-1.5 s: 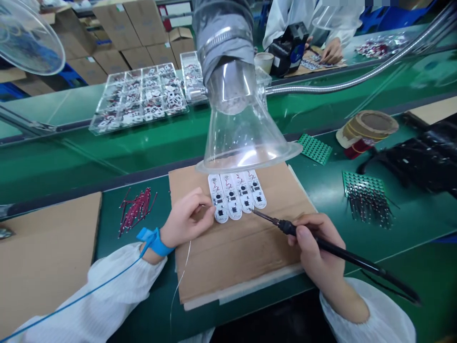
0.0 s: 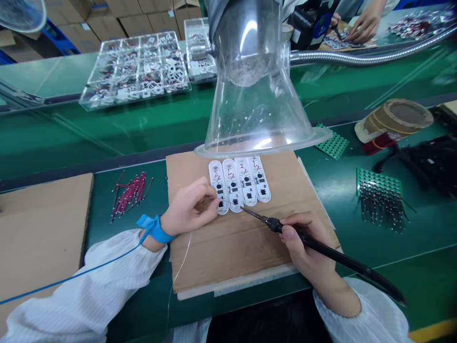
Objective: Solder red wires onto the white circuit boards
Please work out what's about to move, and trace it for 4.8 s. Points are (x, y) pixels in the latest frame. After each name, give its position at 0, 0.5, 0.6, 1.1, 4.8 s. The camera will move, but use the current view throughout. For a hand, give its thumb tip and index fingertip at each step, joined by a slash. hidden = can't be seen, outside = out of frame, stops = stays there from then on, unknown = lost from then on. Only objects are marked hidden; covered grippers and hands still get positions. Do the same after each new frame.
thin silver solder wire: (189, 245) (189, 244) (189, 244) (188, 245) (173, 199)
brown cardboard work sheet: (244, 225) (244, 225) (244, 225) (244, 225) (253, 204)
left hand: (217, 199)/(216, 202) (217, 199)/(216, 203) (216, 198)/(215, 203) (216, 199)/(215, 204) (167, 194)/(173, 203)
right hand: (279, 227)/(282, 224) (276, 228)/(279, 225) (276, 229)/(279, 224) (272, 233)/(275, 226) (329, 196)/(321, 188)

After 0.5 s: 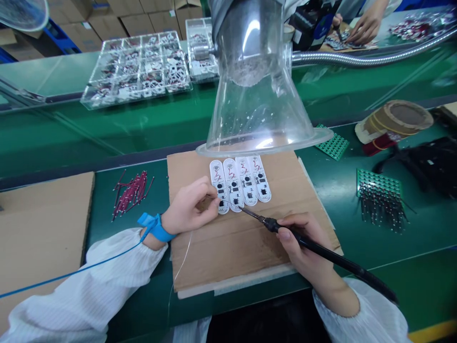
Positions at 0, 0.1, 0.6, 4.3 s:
thin silver solder wire: (189, 244) (189, 244) (189, 245) (173, 199)
brown cardboard work sheet: (245, 225) (245, 225) (245, 225) (253, 204)
left hand: (217, 199)/(216, 203) (217, 199)/(216, 203) (216, 199)/(215, 204) (167, 194)/(173, 203)
right hand: (276, 229)/(279, 225) (276, 230)/(279, 225) (272, 234)/(275, 226) (328, 197)/(320, 190)

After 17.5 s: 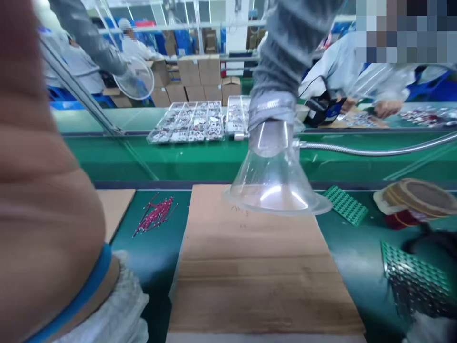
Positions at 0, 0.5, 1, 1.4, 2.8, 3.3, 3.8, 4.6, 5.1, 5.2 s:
thin silver solder wire: hidden hidden hidden outside (285, 250) (244, 229) (247, 222) (219, 259) stops

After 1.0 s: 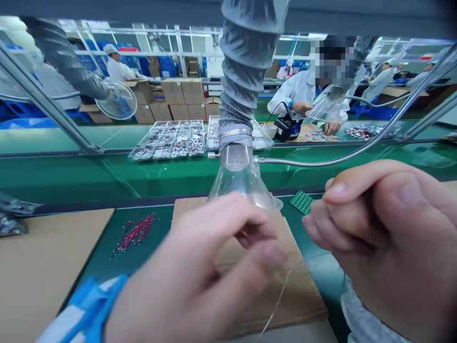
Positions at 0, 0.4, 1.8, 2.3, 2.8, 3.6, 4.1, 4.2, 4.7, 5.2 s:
thin silver solder wire: (283, 286) (326, 245) (253, 247) (222, 235) (225, 228) (200, 267) stops
right hand: (383, 172)/(336, 197) (352, 163)/(299, 171) (346, 238)/(366, 263) (241, 260)/(262, 258) (229, 215)/(219, 223) (231, 212)/(221, 220) (233, 209)/(224, 220) (233, 209)/(225, 220) (233, 207)/(225, 219) (234, 209)/(224, 217)

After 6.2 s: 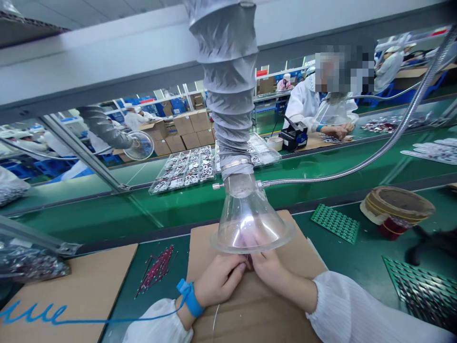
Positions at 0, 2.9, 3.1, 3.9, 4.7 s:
thin silver solder wire: (217, 311) (218, 312) (218, 313) (228, 308) (229, 309)

